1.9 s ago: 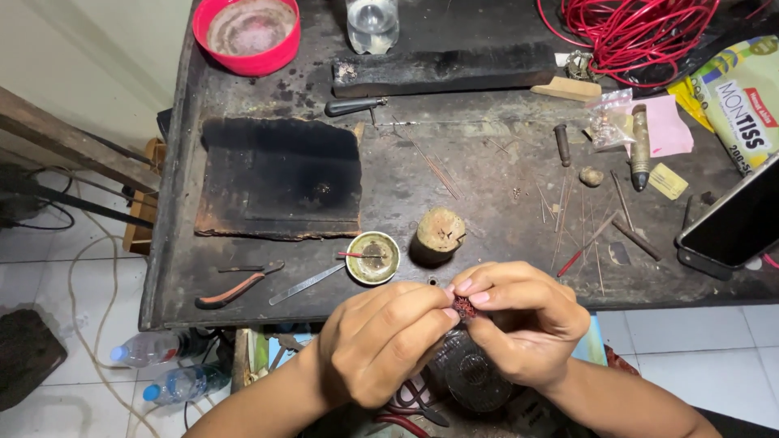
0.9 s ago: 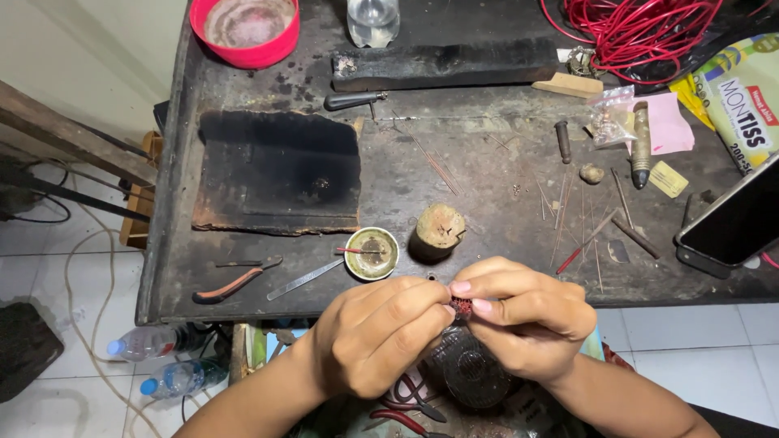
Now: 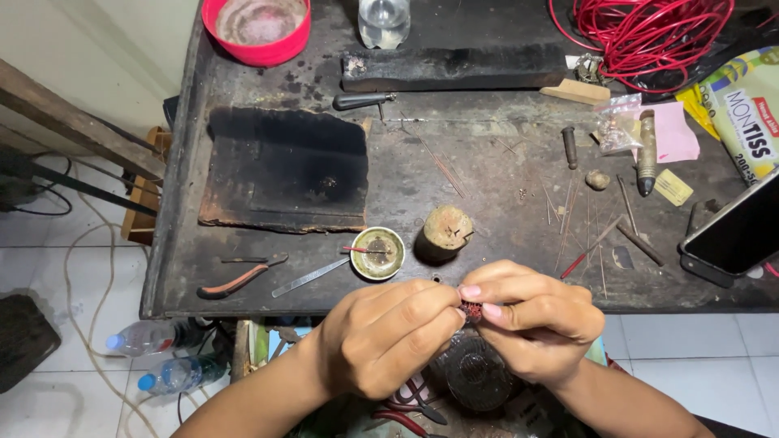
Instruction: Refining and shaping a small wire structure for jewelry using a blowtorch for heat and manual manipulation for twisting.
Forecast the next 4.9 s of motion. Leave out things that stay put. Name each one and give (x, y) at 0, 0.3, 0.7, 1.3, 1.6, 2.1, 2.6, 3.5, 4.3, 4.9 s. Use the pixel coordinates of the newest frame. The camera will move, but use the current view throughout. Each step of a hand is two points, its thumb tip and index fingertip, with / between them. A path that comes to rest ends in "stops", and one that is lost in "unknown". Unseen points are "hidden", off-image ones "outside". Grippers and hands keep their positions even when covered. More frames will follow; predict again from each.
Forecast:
small reddish copper wire jewelry piece: (471, 311) (471, 311) (473, 307) (477, 316) (479, 297) (475, 292) (473, 289) (476, 316) (473, 322) (478, 324)
left hand: (458, 320)/(457, 314) (456, 322)/(458, 313) (457, 316)/(451, 306) (458, 324)/(454, 315) (455, 319)/(452, 305) (449, 304)/(451, 289) (449, 301)/(451, 286) (457, 320)/(455, 311) (456, 325)/(455, 318) (464, 331)/(455, 319)
right hand: (470, 322)/(495, 328) (470, 322)/(493, 327) (469, 318)/(497, 311) (471, 325)/(500, 313) (480, 312)/(498, 303) (476, 301)/(521, 284) (473, 299)/(513, 277) (478, 323)/(497, 317) (474, 330)/(493, 323) (477, 327)/(498, 319)

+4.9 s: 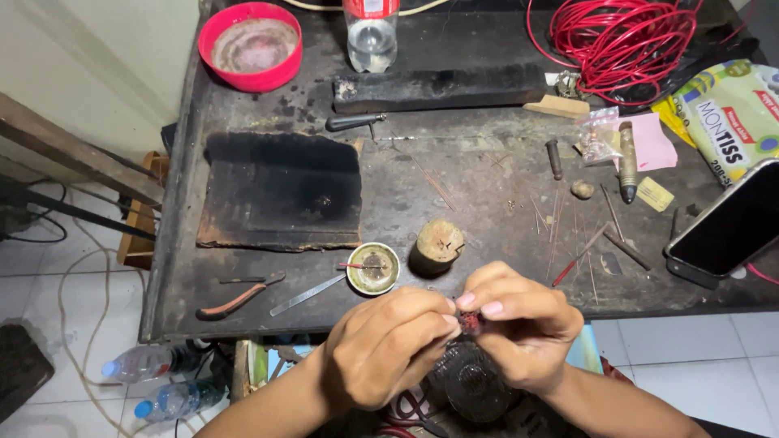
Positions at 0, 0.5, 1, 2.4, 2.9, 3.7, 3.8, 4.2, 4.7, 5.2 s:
small reddish copper wire jewelry piece: (470, 322) (474, 318) (468, 311) (461, 302) (462, 305) (459, 303) (461, 307) (465, 313) stops
right hand: (470, 327)/(489, 317) (472, 329)/(498, 305) (462, 322)/(462, 299) (472, 317)/(485, 290) (472, 317)/(483, 293) (460, 316)/(473, 301) (462, 319)/(477, 305) (463, 325)/(486, 313) (463, 325)/(481, 325) (462, 324)/(479, 326)

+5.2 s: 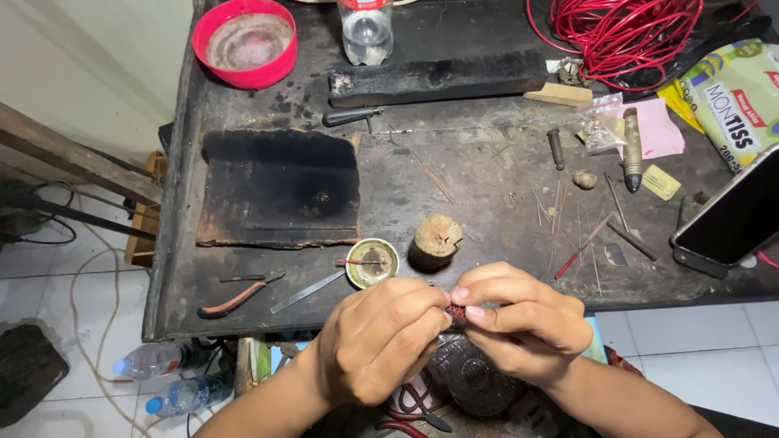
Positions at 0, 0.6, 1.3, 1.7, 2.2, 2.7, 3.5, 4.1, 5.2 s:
small reddish copper wire jewelry piece: (456, 314) (455, 314) (453, 312) (452, 310) (457, 311) (459, 302) (490, 292) (484, 293) (453, 303)
left hand: (443, 323)/(443, 311) (443, 321)/(443, 312) (440, 322)/(442, 310) (436, 319)/(439, 310) (440, 324)/(444, 313) (450, 311)/(437, 300) (446, 304)/(437, 291) (444, 306)/(436, 292) (439, 306)/(443, 294)
right hand: (459, 321)/(476, 322) (460, 323)/(473, 322) (459, 324)/(473, 323) (457, 324)/(472, 321) (459, 322)/(475, 319) (460, 311)/(495, 291) (480, 295)/(510, 284) (476, 294)/(501, 281) (466, 311)/(464, 296)

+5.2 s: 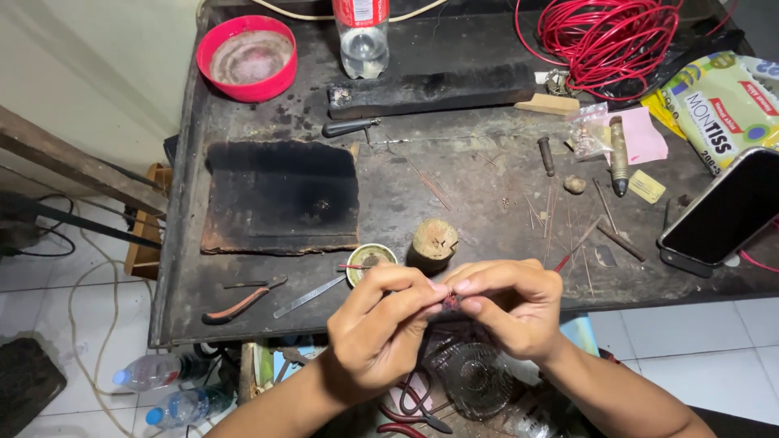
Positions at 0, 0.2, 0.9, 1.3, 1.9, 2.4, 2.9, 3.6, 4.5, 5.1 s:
small reddish copper wire jewelry piece: (450, 299) (452, 300) (447, 301) (447, 300) (447, 303) (447, 304) (447, 287) (445, 286) (452, 280) (450, 287)
right hand: (463, 308)/(461, 293) (465, 304)/(462, 293) (463, 305)/(457, 294) (462, 304)/(457, 293) (462, 306)/(456, 295) (460, 306)/(456, 296) (462, 294)/(458, 283) (461, 292)/(457, 284) (463, 284)/(460, 275) (459, 303)/(468, 281)

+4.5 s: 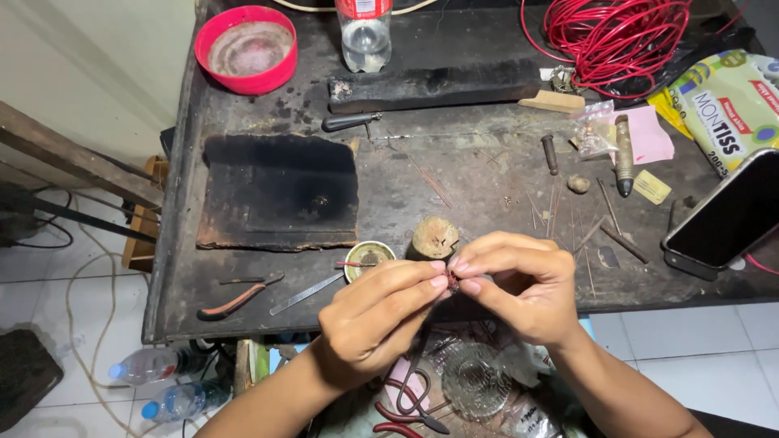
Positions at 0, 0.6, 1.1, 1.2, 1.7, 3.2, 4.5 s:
small reddish copper wire jewelry piece: (453, 282) (451, 289) (442, 283) (436, 277) (409, 249) (451, 278) (454, 306)
left hand: (439, 300)/(440, 285) (439, 298)/(435, 285) (428, 292)/(426, 280) (423, 289)/(419, 278) (417, 260)/(405, 236) (444, 299)/(447, 271) (447, 327)/(451, 302)
right hand: (464, 286)/(461, 277) (460, 306)/(470, 284) (569, 225)/(559, 239) (598, 215)/(579, 219) (485, 278)/(482, 266) (518, 330)/(543, 294) (480, 319)/(474, 312)

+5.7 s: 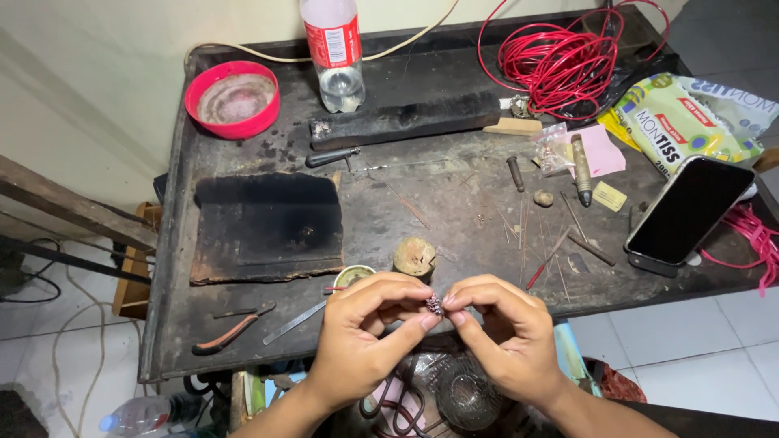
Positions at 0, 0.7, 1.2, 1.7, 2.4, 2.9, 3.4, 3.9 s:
right hand: (455, 319)/(450, 311) (453, 324)/(474, 299) (452, 319)/(475, 299) (448, 315)/(470, 299) (446, 315)/(467, 300) (449, 319)/(471, 300) (449, 316)/(476, 306) (449, 313)/(476, 306)

